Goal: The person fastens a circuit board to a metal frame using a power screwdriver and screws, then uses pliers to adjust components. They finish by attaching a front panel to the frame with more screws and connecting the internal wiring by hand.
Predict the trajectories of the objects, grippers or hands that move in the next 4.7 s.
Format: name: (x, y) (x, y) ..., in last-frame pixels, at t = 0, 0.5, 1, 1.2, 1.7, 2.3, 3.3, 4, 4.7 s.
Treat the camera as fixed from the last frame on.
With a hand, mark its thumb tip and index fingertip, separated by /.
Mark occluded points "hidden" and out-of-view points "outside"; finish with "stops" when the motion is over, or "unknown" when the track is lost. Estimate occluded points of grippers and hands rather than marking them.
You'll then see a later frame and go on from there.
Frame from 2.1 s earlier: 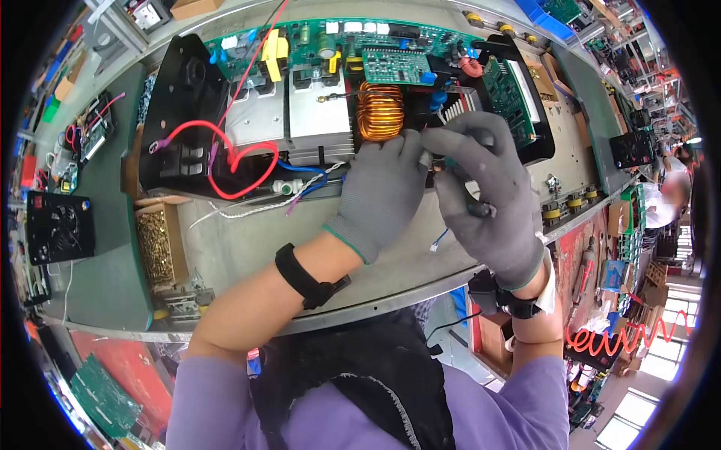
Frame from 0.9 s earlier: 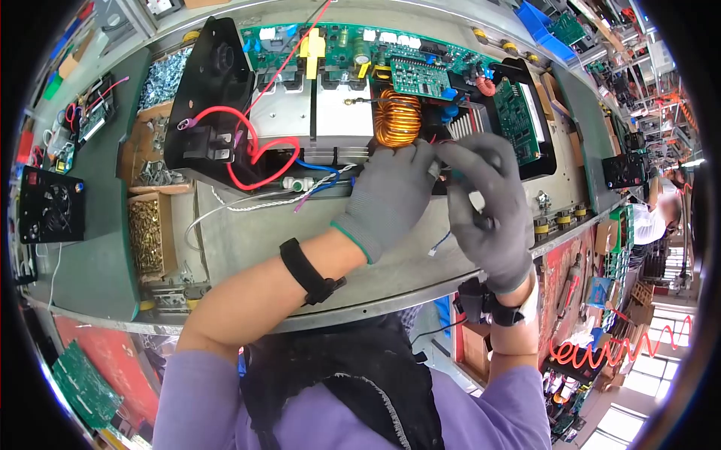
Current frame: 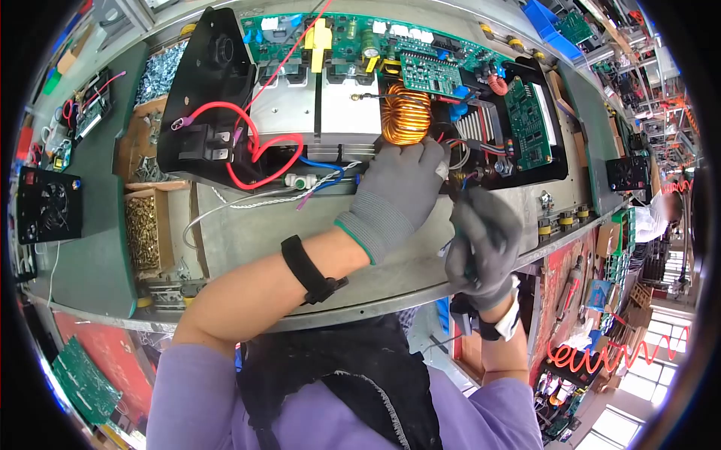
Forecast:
black metal chassis with circuit board: (371, 107) (373, 107) (380, 107) (380, 109) (378, 108) (384, 112) (399, 110) (399, 104) (459, 113)
pliers: (458, 202) (454, 206) (465, 204) (466, 204) (459, 203) (510, 241) (549, 181) (549, 181) hidden
red and silver power screwdriver: (575, 279) (575, 279) (575, 279) (575, 279) (575, 279) (575, 279) (575, 279) (570, 292) (401, 274)
left hand: (423, 183)/(434, 153) (422, 179)/(436, 152) (428, 181)/(437, 155) (427, 180)/(439, 152) (424, 181)/(436, 152) (444, 188)/(445, 178) (454, 182)/(452, 172) (449, 185)/(448, 171) (287, 266)/(291, 241)
right hand: (459, 233)/(456, 205) (452, 239)/(449, 222) (462, 224)/(465, 203) (470, 229)/(466, 208) (455, 236)/(455, 222) (511, 280)/(520, 257) (565, 236)/(578, 231) (570, 275)/(560, 277) (395, 297)/(402, 257)

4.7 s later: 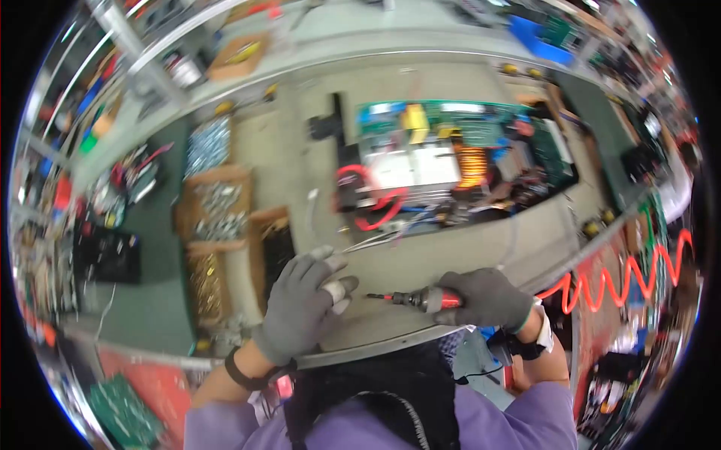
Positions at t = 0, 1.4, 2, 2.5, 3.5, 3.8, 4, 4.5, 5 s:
red and silver power screwdriver: (439, 299) (432, 288) (434, 285) (436, 287) (426, 303) (430, 304) (429, 305) (457, 319) (553, 278)
small brass screw: hidden hidden hidden hidden (357, 280) (355, 272) (360, 268) (398, 274) (530, 204)
left hand: (346, 301)/(348, 281) (297, 268)/(291, 240) (209, 280)/(200, 266) (211, 289)/(210, 284) (348, 276)/(354, 272) (344, 263)/(353, 253) (347, 263)/(357, 247) (386, 273)/(401, 263) (524, 251)/(499, 249)
right hand: (437, 320)/(440, 287) (428, 311)/(432, 279) (433, 307)/(437, 278) (434, 310)/(439, 281) (418, 324)/(426, 290) (420, 325)/(429, 291) (419, 324)/(430, 291) (450, 335)/(445, 319) (554, 286)/(527, 270)

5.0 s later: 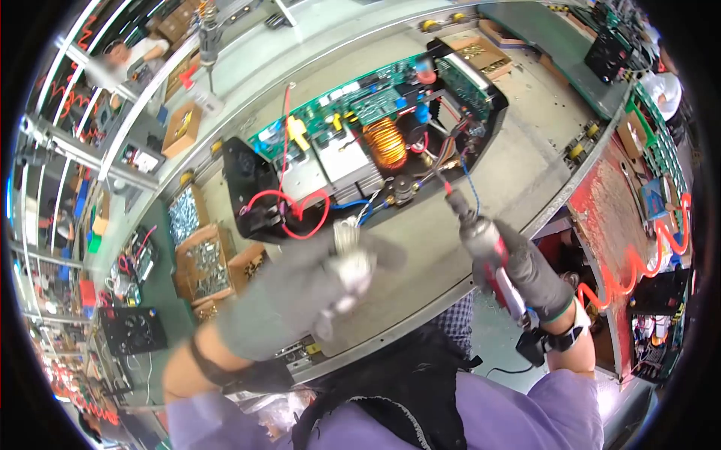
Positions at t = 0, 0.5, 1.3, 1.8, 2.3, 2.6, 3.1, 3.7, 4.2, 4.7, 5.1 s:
red and silver power screwdriver: (488, 250) (477, 191) (480, 184) (485, 176) (502, 179) (514, 176) (507, 174) (510, 217) (470, 196) (466, 196) (468, 191)
small brass screw: hidden hidden hidden hidden hidden (439, 50) (443, 62) (467, 130) hidden hidden hidden
left hand: (372, 248)/(382, 243) (467, 32)/(436, 42) (461, 36)/(442, 54) (463, 35)/(441, 54) (406, 21)/(417, 23) (442, 21)/(446, 47) (457, 34)/(448, 65) (409, 7)/(397, 24) (451, 48)/(436, 49) (449, 52)/(431, 50) (451, 57)/(431, 56)
right hand: (493, 259)/(469, 242) (467, 184)/(464, 185) (457, 184)/(470, 181) (465, 160)/(470, 176) (490, 198)/(488, 172) (512, 203)/(502, 163) (506, 202)/(498, 166) (509, 233)/(498, 206) (459, 192)/(470, 199) (450, 189)/(466, 195) (451, 199)/(476, 178)

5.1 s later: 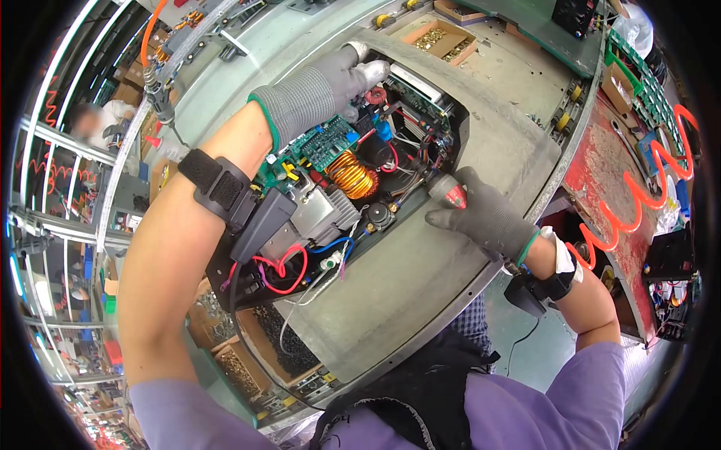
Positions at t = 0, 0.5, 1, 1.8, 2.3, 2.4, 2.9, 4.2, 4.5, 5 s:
black metal chassis with circuit board: (338, 186) (338, 187) (338, 186) (334, 188) (334, 188) (334, 188) (338, 189) (348, 176) (351, 173) (356, 169)
red and silver power screwdriver: (453, 196) (450, 194) (449, 193) (523, 249) (610, 169) (607, 162) stops
steel wrench: (627, 146) (627, 146) (627, 146) (627, 146) (627, 146) (627, 146) hidden (435, 213) (464, 211) (479, 217)
left hand: (395, 67)/(378, 67) (392, 69)/(378, 72) (386, 69)/(379, 76) (93, 86)/(121, 34) (223, 293)/(215, 251) (221, 292)/(215, 257) (227, 292)/(224, 254) (271, 199)/(257, 151) (270, 198)/(262, 149) (283, 193)/(270, 145)
right hand: (430, 218)/(457, 184) (430, 210)/(458, 184) (427, 212)/(457, 182) (515, 243)/(519, 219) (601, 160)/(599, 155) (601, 144)/(598, 145) (623, 138)/(623, 130) (422, 203)/(424, 202) (473, 208)/(466, 203) (492, 232)/(489, 224)

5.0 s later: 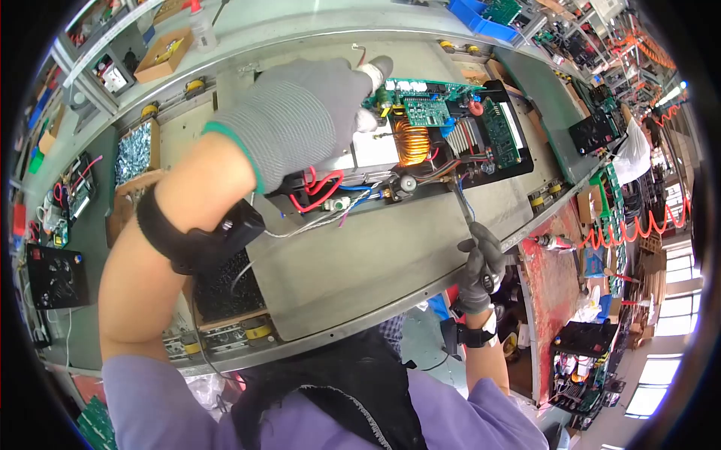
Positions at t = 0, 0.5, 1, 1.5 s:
gray conveyor pallet: (383, 189) (383, 189) (383, 189) (381, 173)
steel wrench: (473, 231) (541, 291) (571, 287) (571, 287)
left hand: (358, 118)/(370, 73) (396, 99)/(400, 50) (239, 219)/(234, 188) (239, 293)/(228, 263)
right hand: (478, 246)/(481, 238) (541, 283)/(544, 278) (534, 257)/(542, 246) (450, 179)/(450, 174)

